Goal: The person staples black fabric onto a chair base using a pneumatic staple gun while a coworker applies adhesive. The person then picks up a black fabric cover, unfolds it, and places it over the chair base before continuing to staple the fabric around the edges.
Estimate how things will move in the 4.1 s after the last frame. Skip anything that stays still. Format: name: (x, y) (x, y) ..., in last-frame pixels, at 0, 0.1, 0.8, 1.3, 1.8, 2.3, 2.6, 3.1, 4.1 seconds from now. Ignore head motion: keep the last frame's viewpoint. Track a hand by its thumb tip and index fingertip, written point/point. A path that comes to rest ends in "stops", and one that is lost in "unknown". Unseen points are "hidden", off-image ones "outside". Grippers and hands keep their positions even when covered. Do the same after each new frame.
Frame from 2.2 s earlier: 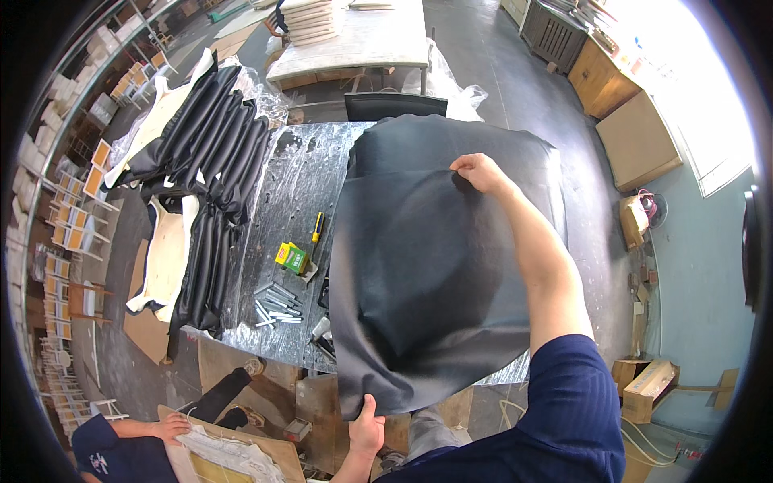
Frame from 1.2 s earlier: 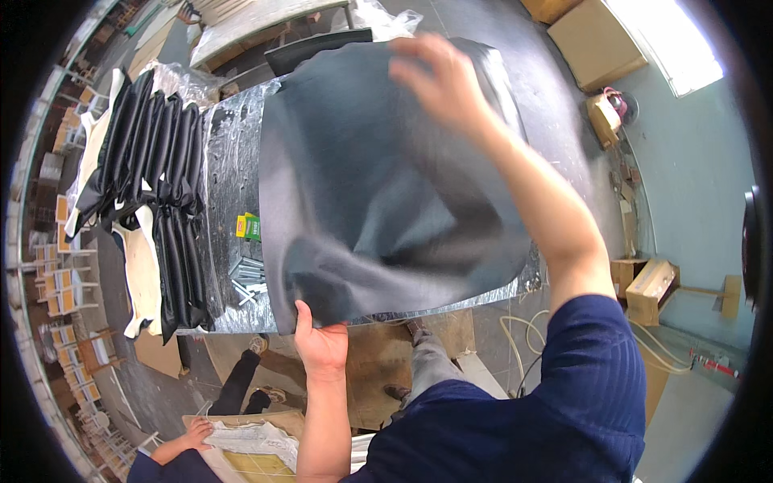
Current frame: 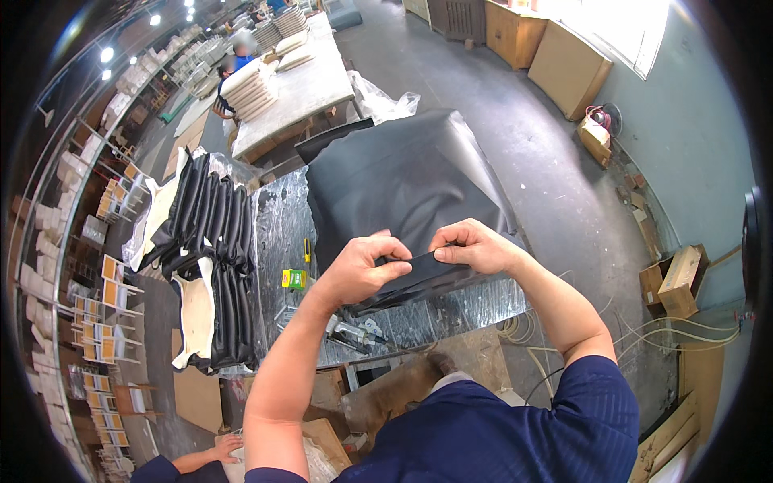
black leather cover sheet: (399, 211) (405, 206) (406, 215) (390, 236) (343, 226) (364, 208) (359, 208) (384, 234) (398, 257)
left hand: (405, 268)/(409, 260) (407, 264)/(411, 259) (382, 254)/(398, 248) (385, 307)/(381, 298) (296, 237)/(292, 234) (267, 275)/(257, 265) (361, 328)/(363, 325) (361, 310)/(364, 305) (347, 282)/(346, 278)
right hand: (434, 258)/(435, 260) (438, 251)/(439, 256) (455, 221)/(454, 230) (463, 247)/(467, 246) (404, 167)/(403, 159) (419, 122)/(421, 114) (430, 119)/(432, 113) (489, 211)/(490, 210) (505, 314)/(500, 310)

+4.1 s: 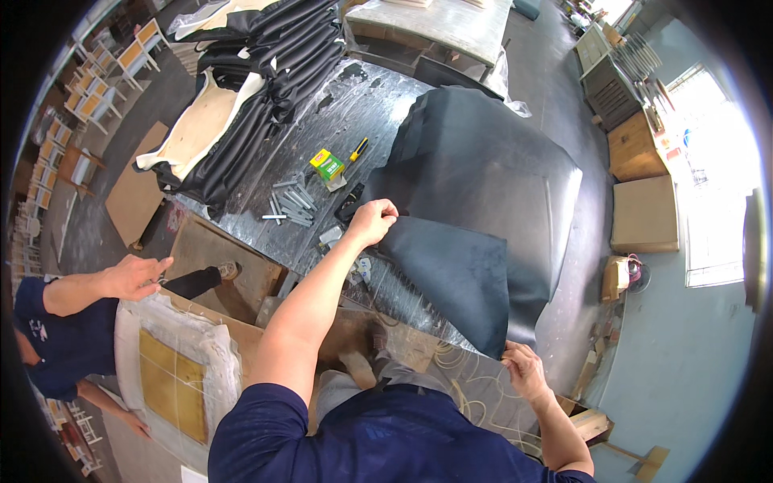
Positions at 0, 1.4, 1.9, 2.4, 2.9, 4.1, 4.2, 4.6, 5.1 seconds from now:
black leather cover sheet: (465, 242) (331, 407) (291, 440) (192, 442) (176, 390) (189, 365) (191, 372) (183, 392) (178, 382)
left hand: (394, 218)/(395, 213) (300, 468)/(297, 461) outside outside (114, 442)/(116, 441) (203, 458)/(211, 459) (207, 462)/(214, 461) (208, 463)/(211, 462) outside
right hand: (504, 361)/(504, 356) outside (321, 424)/(309, 423) (151, 376)/(143, 375) (95, 311)/(93, 304) (206, 301)/(217, 291) (209, 310)/(220, 298) (211, 415)/(198, 413) (241, 445)/(225, 444)

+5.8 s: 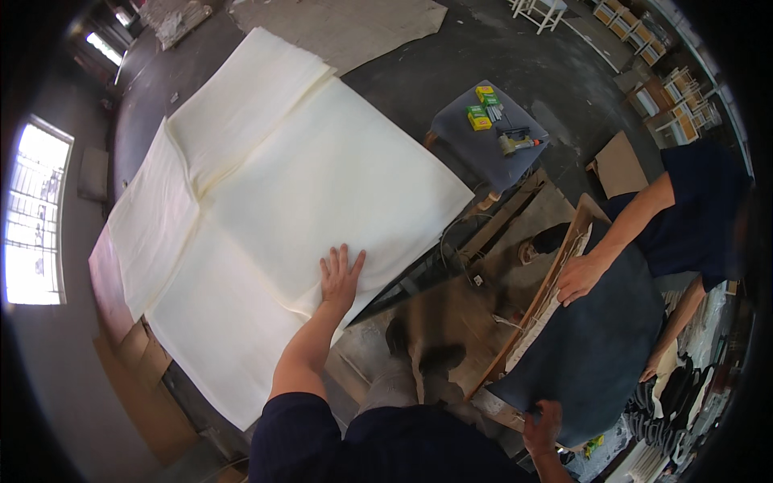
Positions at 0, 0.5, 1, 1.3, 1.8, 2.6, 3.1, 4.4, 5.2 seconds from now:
plywood seat base with white foam: (338, 199) (335, 134) (269, 113) (319, 167) (357, 119) (346, 194) (537, 255) (625, 348) (599, 351)
left hand: (350, 271)/(364, 246) (283, 230)/(276, 184) (202, 103)/(191, 100) (276, 192)/(269, 171) (121, 85)/(176, 71) (241, 411)/(251, 357) (395, 298)/(421, 250) (608, 334)/(610, 318) (572, 329)/(577, 320)
right hand: (527, 416)/(538, 403) (521, 418)/(531, 407) (521, 411)/(529, 402) (522, 421)/(539, 405) (339, 348)/(333, 315) (517, 346)/(459, 286) (626, 413)/(618, 361) (657, 406)/(652, 383) (612, 416)/(611, 406)

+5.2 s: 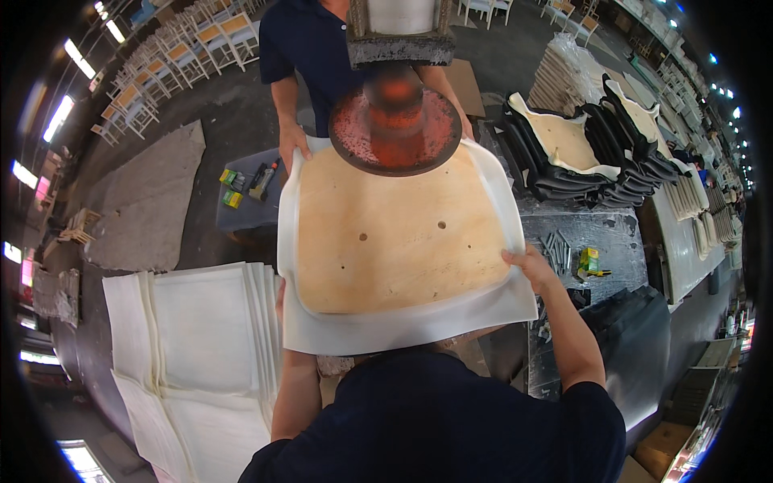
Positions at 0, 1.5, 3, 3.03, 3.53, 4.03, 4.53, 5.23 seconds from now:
plywood seat base with white foam: (399, 235) (414, 230) (397, 240) (396, 234) (404, 231) (404, 231) (398, 235) (398, 235)
left hand: (287, 275)/(302, 259) (302, 277)/(300, 271) (296, 273)/(298, 277) (292, 272)/(295, 275) (300, 268)/(304, 270) (301, 266)/(302, 270) (303, 269)/(305, 280) (300, 260)/(306, 274)
right hand: (502, 251)/(499, 242) (514, 245)/(516, 245) (493, 238)/(496, 237) (490, 235)/(494, 234) (501, 235)/(503, 237) (500, 236)/(502, 238) (496, 235)/(502, 237) (499, 229)/(502, 227)

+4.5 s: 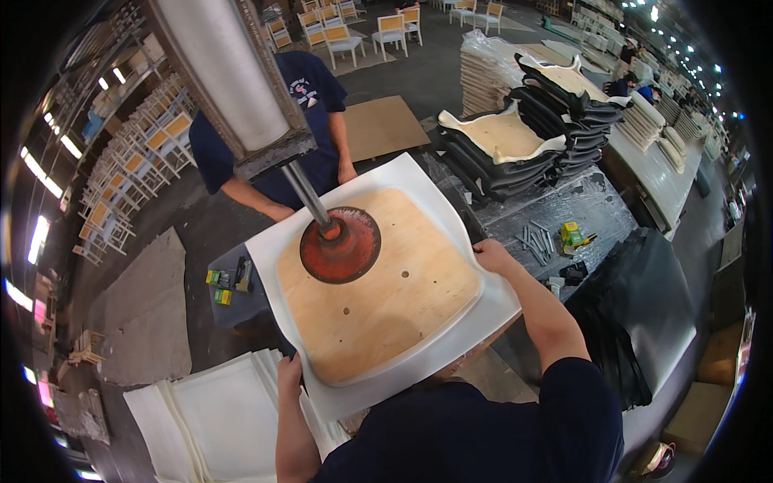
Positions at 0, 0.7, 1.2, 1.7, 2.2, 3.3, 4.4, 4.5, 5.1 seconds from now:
left hand: (300, 345)/(305, 354) (295, 337)/(305, 348) (300, 333)/(303, 347) (306, 337)/(304, 352) (299, 330)/(300, 345) (346, 340)/(331, 319) (355, 397)/(374, 402) (358, 392)/(376, 397) (331, 387)/(360, 395)
right hand: (464, 254)/(472, 253) (466, 247)/(469, 244) (458, 247)/(469, 252) (455, 256)/(470, 261) (455, 254)/(469, 256) (411, 299)/(410, 271) (485, 310)/(483, 323) (486, 305)/(486, 319) (471, 300)/(469, 327)

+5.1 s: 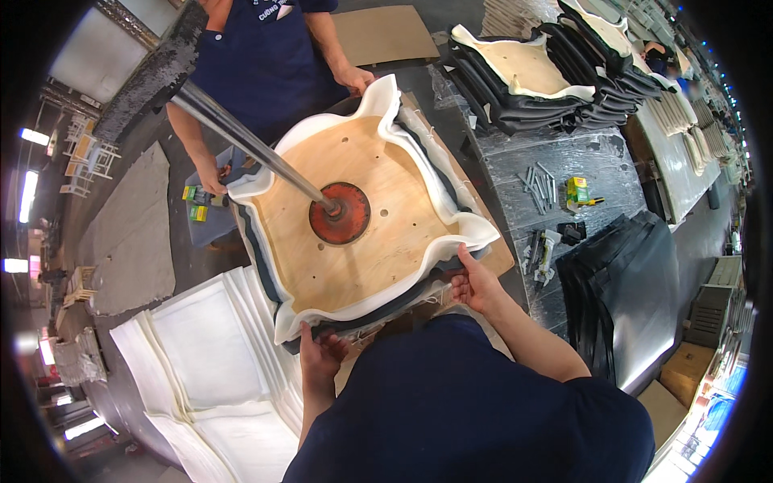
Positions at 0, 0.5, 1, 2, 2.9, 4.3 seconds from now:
black leather cover sheet: (348, 229) (348, 232) (356, 228) (354, 210) (350, 221) (353, 225)
gray pneumatic staple gun: (542, 252) (542, 252) (542, 252) (542, 247) (518, 326) (442, 253)
left hand: (298, 320)/(327, 329) (297, 325)/(310, 331) (336, 307)/(359, 319) (414, 272)/(411, 265) (412, 270)/(398, 274) (426, 254)/(416, 253)
right hand: (458, 245)/(451, 273) (531, 216)/(525, 232) (464, 298)/(457, 310) (533, 253)/(542, 253) (509, 314)/(515, 299) (434, 253)/(454, 259)

